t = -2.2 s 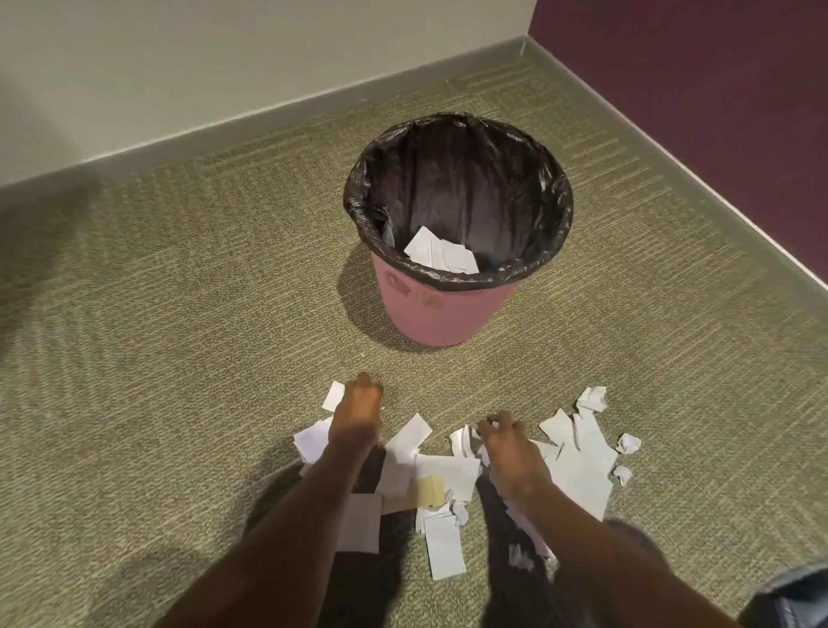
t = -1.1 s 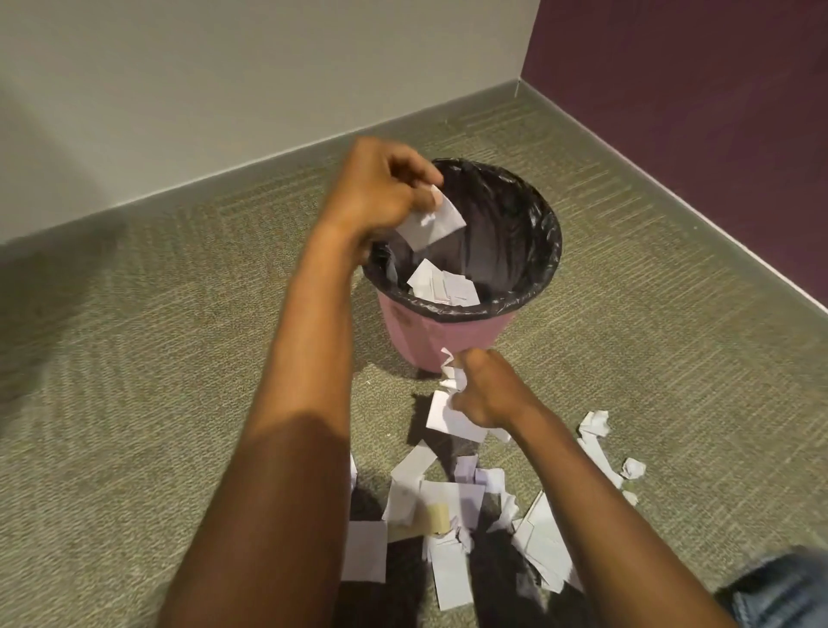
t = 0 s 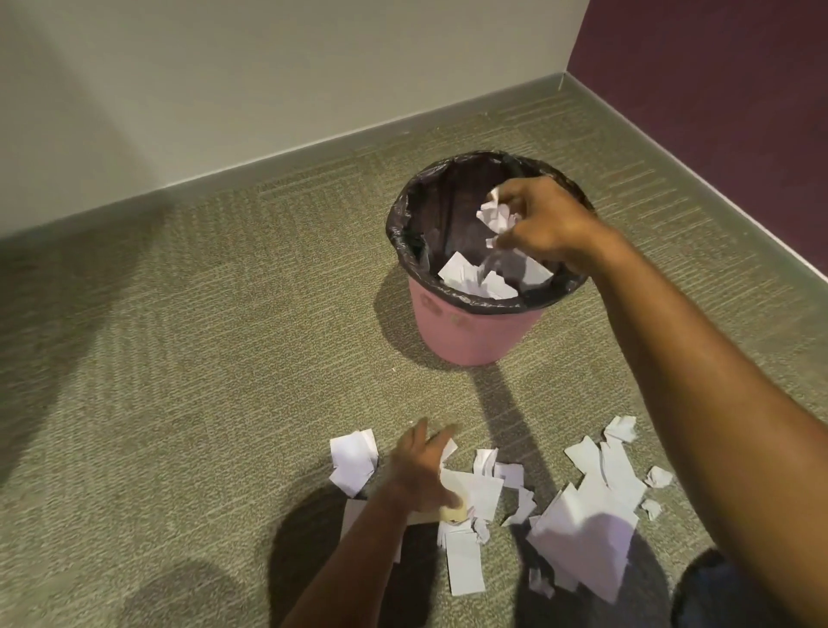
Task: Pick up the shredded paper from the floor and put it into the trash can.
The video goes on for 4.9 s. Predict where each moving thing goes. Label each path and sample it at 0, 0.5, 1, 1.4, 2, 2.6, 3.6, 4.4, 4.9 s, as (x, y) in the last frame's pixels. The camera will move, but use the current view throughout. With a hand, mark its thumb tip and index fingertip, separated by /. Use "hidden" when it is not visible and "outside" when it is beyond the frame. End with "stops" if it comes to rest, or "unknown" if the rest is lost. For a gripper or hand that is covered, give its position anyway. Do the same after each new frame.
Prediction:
long white paper piece: (471, 492) (473, 490) (493, 486) (490, 468) (476, 419) (447, 269) hidden hidden hidden
bunch of torn white sheets: (572, 524) (572, 524) (561, 528) (540, 500) (603, 408) (611, 233) hidden hidden hidden
torn white paper strips: (608, 466) (608, 466) (608, 466) (608, 466) (608, 466) (608, 466) (599, 468) (563, 450) (573, 424)
small folded paper scraps: (499, 469) (499, 469) (499, 469) (499, 469) (499, 469) (499, 469) (499, 469) (519, 453) (530, 475)
left hand: (462, 504)/(451, 423) (462, 526)/(454, 454) (462, 497)/(468, 478) (457, 454)/(463, 447) (473, 414)/(470, 410) (443, 281)/(452, 256) (546, 355)/(517, 353) (508, 528)/(517, 493) (508, 491)/(516, 478)
right hand: (498, 247)/(488, 215) (586, 346)/(581, 343) (538, 516)/(578, 501) (539, 478)/(544, 464) (536, 382)/(541, 362) (553, 216)/(555, 227) (566, 449)/(624, 447) (565, 450)/(584, 443) (576, 393)/(586, 399)

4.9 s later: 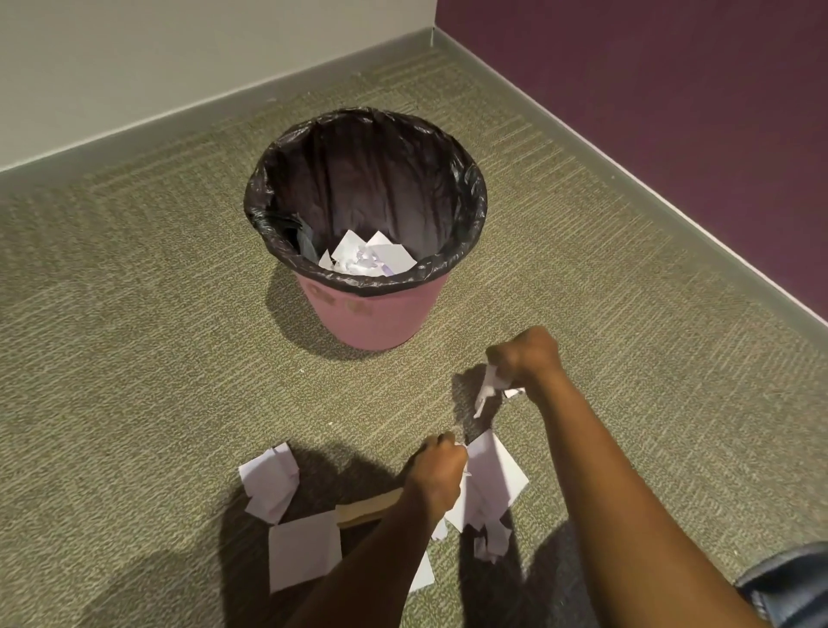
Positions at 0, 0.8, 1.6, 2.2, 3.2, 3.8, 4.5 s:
torn white paper strips: (492, 388) (426, 205) hidden hidden hidden hidden hidden
small folded paper scraps: (459, 449) (466, 450) (493, 266) (381, 217) hidden hidden hidden
crumpled white paper piece: (514, 391) (514, 391) (514, 391) (513, 391) (396, 220) hidden hidden
two small crumpled paper bits: (579, 437) (579, 437) (579, 437) (579, 437) (579, 437) (571, 439) (514, 422)
folded white paper piece: (268, 471) (268, 471) (268, 471) (268, 471) (274, 462) (304, 470) (239, 347)
left hand: (442, 469)/(448, 454) (455, 462)/(463, 452) (485, 303)/(469, 294) (389, 241)/(375, 209) (295, 482)/(270, 456) (282, 482)/(276, 467) (223, 345)/(214, 333)
right hand: (490, 358)/(500, 362) (438, 170)/(442, 180) (520, 331)/(530, 341) (503, 389)/(517, 379) (474, 175)/(467, 162) (541, 403)/(556, 401) (506, 421)/(507, 415)

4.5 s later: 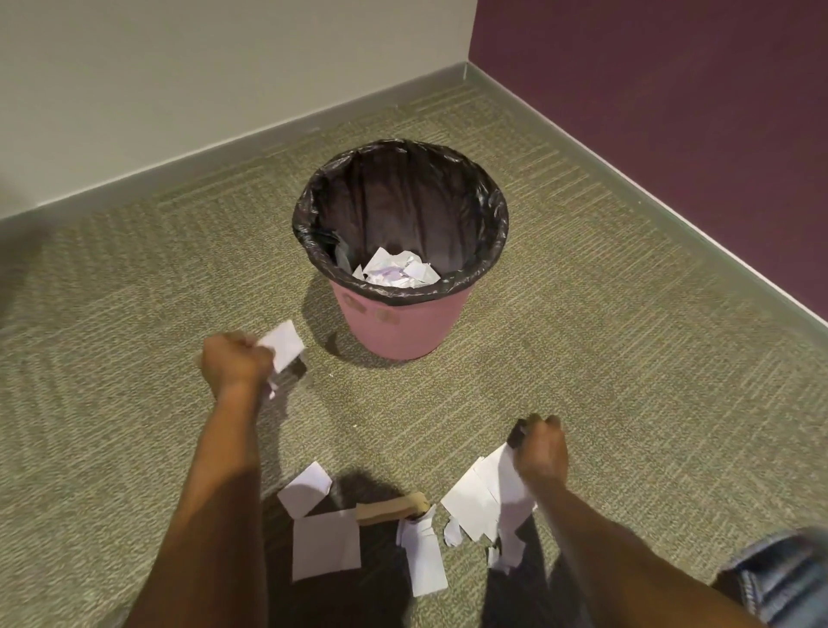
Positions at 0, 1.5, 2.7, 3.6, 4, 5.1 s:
large white paper sheets: (488, 493) (488, 493) (458, 510) (439, 234) (444, 231) hidden
tan strip with white paper scrap: (413, 530) (413, 530) (428, 576) (433, 530) (459, 474) (393, 266)
left hand: (265, 345)/(258, 334) (308, 387)/(290, 382) (439, 563)/(431, 570) (436, 543)/(428, 504) (457, 452)/(452, 430) (321, 210)/(326, 244)
right hand: (524, 434)/(524, 429) (511, 214)/(493, 203) (464, 495)/(463, 459) (435, 230)/(438, 211) (421, 192)/(442, 188) (478, 349)/(483, 352)

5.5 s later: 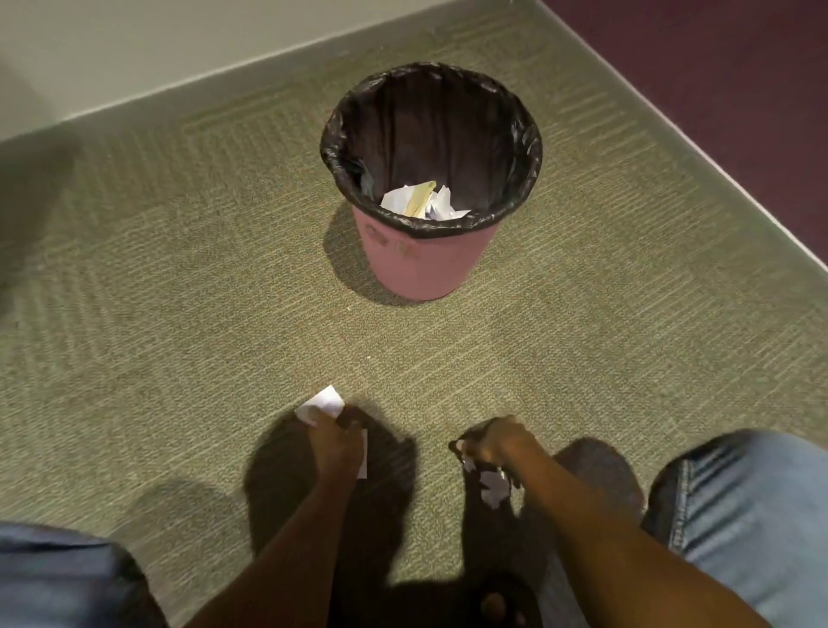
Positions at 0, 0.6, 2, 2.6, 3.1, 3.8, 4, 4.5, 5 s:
square white paper piece: (358, 453) (353, 440) (378, 163) (360, 181) (274, 254) (293, 440) (340, 437) (344, 297) (404, 140)
small crumpled paper scraps: (492, 484) hidden (413, 270) (443, 143) hidden hidden hidden hidden hidden
small white paper rectangle: (321, 405) (321, 405) (321, 405) (321, 405) (321, 405) (337, 387) (349, 388) (403, 243) (470, 134)
left hand: (355, 426)/(326, 422) (357, 448)/(314, 432) (374, 157)/(356, 124) (358, 175)/(335, 146) (272, 252)/(276, 248) (341, 394)/(325, 388) (357, 388)/(348, 400) (410, 270)/(399, 255) (386, 67)/(391, 97)
right hand: (455, 450)/(475, 456) (469, 463)/(481, 450) (405, 293)/(409, 283) (471, 170)/(474, 163) (455, 193)/(443, 193) (407, 241)/(398, 247) (396, 259)/(394, 268) (392, 242)/(398, 255) (470, 170)/(477, 148)

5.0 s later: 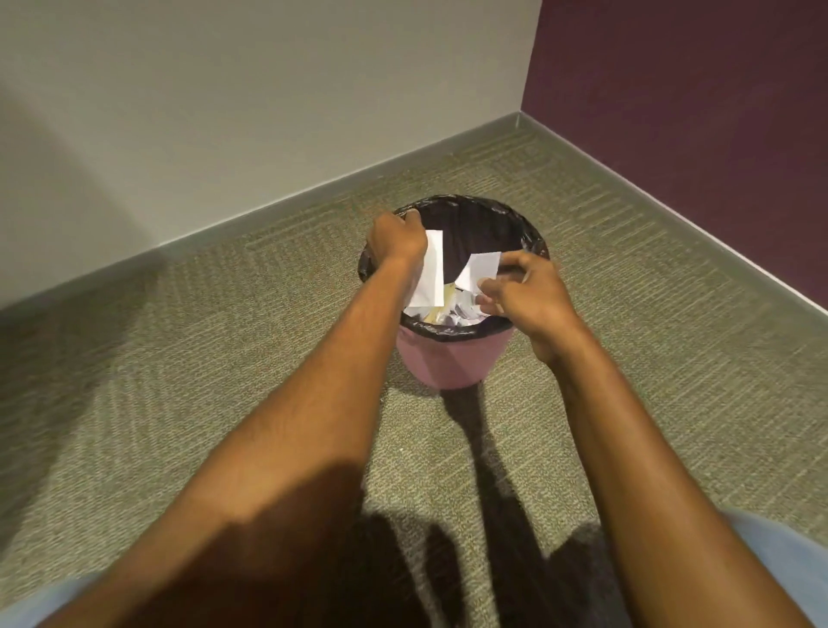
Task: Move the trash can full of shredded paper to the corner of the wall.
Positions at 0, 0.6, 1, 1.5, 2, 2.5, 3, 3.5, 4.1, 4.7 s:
pink trash can with black liner: (453, 289) (455, 290) (455, 290) (448, 256) outside hidden hidden hidden outside outside
left hand: (410, 210)/(415, 231) (351, 247)/(347, 254) (366, 259)/(372, 267) (335, 237)/(337, 235) outside unknown
right hand: (484, 286)/(489, 268) (540, 277)/(547, 297) (533, 276)/(542, 290) (558, 242)/(570, 255) outside unknown

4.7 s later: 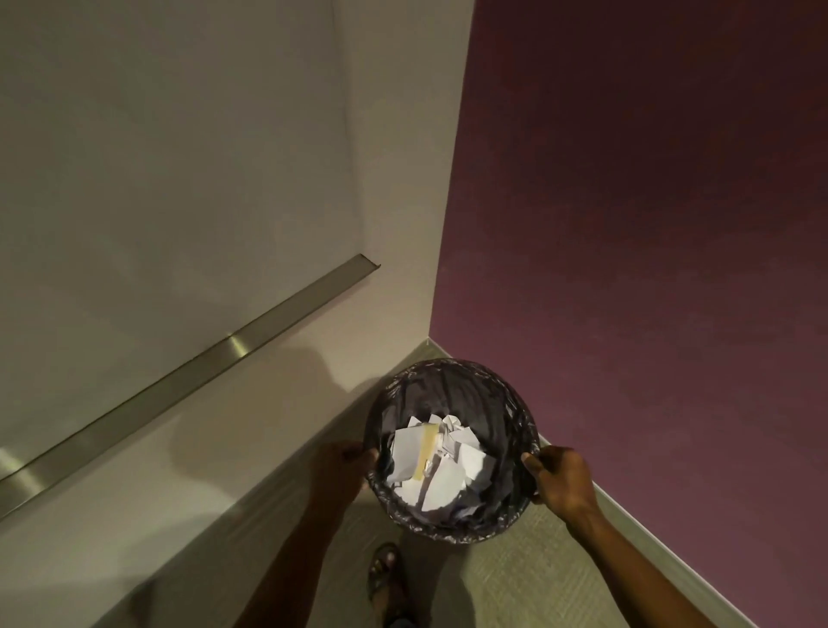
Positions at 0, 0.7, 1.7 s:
pink trash can with black liner: (452, 451) (449, 411) (441, 417)
left hand: (374, 455)/(377, 467) (404, 411)/(401, 422) (404, 426)/(401, 430)
right hand: (525, 454)/(528, 473) (494, 419)/(499, 431) (478, 426)/(486, 432)

